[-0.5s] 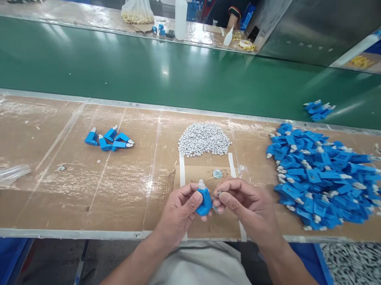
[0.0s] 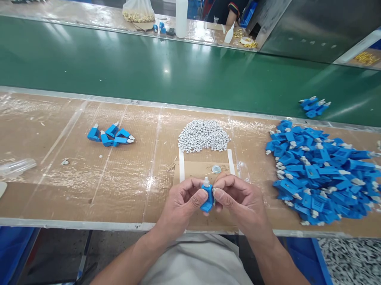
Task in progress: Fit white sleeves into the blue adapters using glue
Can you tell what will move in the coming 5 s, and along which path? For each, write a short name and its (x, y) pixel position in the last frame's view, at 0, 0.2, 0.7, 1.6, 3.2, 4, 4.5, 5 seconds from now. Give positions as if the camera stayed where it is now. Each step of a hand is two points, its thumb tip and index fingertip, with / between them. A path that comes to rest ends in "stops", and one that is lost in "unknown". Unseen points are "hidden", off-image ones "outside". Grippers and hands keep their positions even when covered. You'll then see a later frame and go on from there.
blue adapter with white tip: (207, 198) (204, 197) (206, 201) (202, 210) hidden hidden hidden hidden
blue adapter with white tip: hidden hidden hidden hidden hidden (263, 90) (256, 95) (265, 120)
bunch of blue adapters: (314, 107) (314, 107) (314, 107) (314, 107) (266, 88) (356, 94) (353, 118) hidden
left hand: (206, 190)/(212, 195) (205, 189)/(210, 194) (208, 193)/(210, 201) (204, 203)/(203, 204) unknown
right hand: (214, 191)/(214, 195) (212, 191)/(212, 197) (214, 196)/(207, 184) (220, 207)/(205, 189) (272, 77)/(276, 78) (332, 105)/(336, 102) (332, 124)/(336, 126) outside

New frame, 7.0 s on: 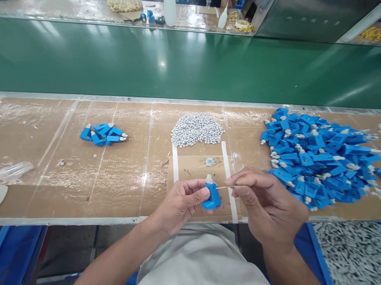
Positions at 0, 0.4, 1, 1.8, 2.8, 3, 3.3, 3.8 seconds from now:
blue adapter with white tip: (212, 196) (210, 196) (193, 189) (179, 184) (188, 179) (188, 181) (186, 182) (186, 184)
thin wooden glue stick: (224, 188) (216, 189) (217, 187) hidden hidden hidden hidden hidden
left hand: (212, 189)/(220, 193) (212, 192)/(220, 193) (194, 184)/(202, 182) (183, 181)/(192, 186) (187, 173)/(195, 172) (187, 176)/(193, 174) (186, 177)/(192, 174) (189, 178)/(196, 182)
right hand: (236, 186)/(236, 187) (228, 188)/(227, 187) (224, 186)/(218, 183) (195, 144)/(193, 147) (198, 167)/(197, 175) (197, 170)/(195, 175) (192, 172)/(191, 179) (196, 175)/(188, 168)

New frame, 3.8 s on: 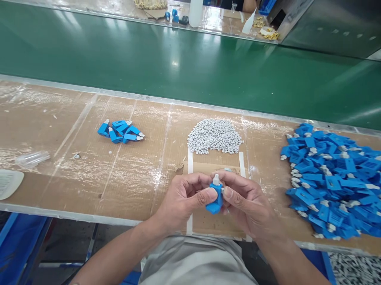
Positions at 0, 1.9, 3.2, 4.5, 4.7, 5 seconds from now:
blue adapter with white tip: (215, 198) (111, 143) stops
blue adapter with white tip: hidden hidden (210, 195) (225, 210) (222, 209) (211, 202)
left hand: (217, 191)/(222, 195) (209, 202)/(213, 191) (215, 190)/(218, 186) (230, 203)/(236, 211) (226, 201)/(233, 207) (214, 196)/(220, 199)

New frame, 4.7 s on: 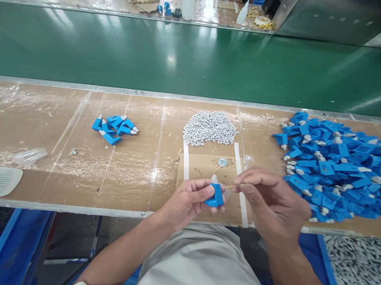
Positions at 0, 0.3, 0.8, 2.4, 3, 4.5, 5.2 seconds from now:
blue adapter with white tip: (215, 195) (205, 189) (201, 188) (198, 181) (218, 183) (228, 197) (161, 140)
small white sleeve: hidden hidden hidden (221, 152) (233, 174) (239, 189) hidden
left hand: (219, 187)/(226, 193) (207, 184)/(215, 187) (201, 181)/(210, 185) (200, 172)/(211, 178) (221, 167)/(228, 185) (241, 184)/(234, 203) (171, 140)/(170, 142)
right hand: (243, 185)/(243, 186) (242, 187)/(239, 189) (220, 147)/(217, 149) (225, 151)/(224, 158) (237, 173)/(232, 180) (244, 191)/(227, 175) (256, 194)/(239, 173)

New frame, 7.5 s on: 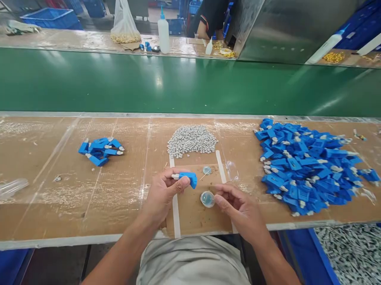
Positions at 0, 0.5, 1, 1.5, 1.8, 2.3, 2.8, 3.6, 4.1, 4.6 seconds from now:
blue adapter with white tip: (188, 178) (189, 190) (192, 195) (206, 204) (207, 205) (205, 205) (187, 196) (186, 194) (187, 196) (195, 195)
thin wooden glue stick: hidden hidden (221, 194) (216, 191) (214, 193) (210, 194) (218, 194) hidden hidden hidden
small white sleeve: hidden hidden hidden hidden hidden hidden hidden hidden (227, 167) (211, 191)
left hand: (190, 180)/(190, 176) (193, 196)/(192, 183) (193, 191)/(199, 187) (207, 196)/(216, 198) (207, 197)/(216, 202) (206, 197)/(215, 201) (188, 189)/(197, 189) (184, 187)/(193, 188) (186, 189)/(196, 189) (194, 189)/(203, 185)
right hand: (215, 196)/(211, 188) (209, 198)/(204, 197) (228, 188)/(224, 189) (227, 187)/(224, 187) (224, 189)/(222, 189) (219, 191)/(216, 193) (222, 192)/(221, 193) (209, 153)/(209, 156) (227, 166)/(224, 167) (211, 192)/(210, 191)

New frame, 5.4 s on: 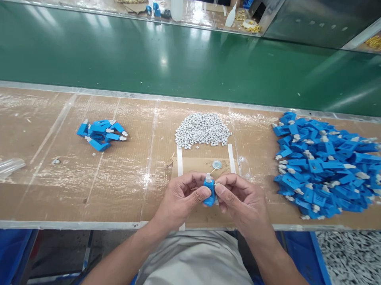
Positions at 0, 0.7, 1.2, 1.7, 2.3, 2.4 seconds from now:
blue adapter with white tip: (209, 192) (210, 191) (217, 205) (216, 212) (220, 212) (224, 211)
small white sleeve: (215, 185) (223, 181) (228, 198) (226, 206) (231, 205) (236, 204)
left hand: (213, 189)/(217, 182) (211, 180)/(216, 194) (217, 192)/(222, 205) (219, 201)/(219, 213) (227, 198)/(225, 206) (228, 198)/(229, 207)
right hand: (217, 186)/(214, 188) (226, 181)/(221, 186) (232, 197)/(229, 200) (240, 208)/(222, 209) (243, 207)/(251, 186) (248, 205)/(238, 179)

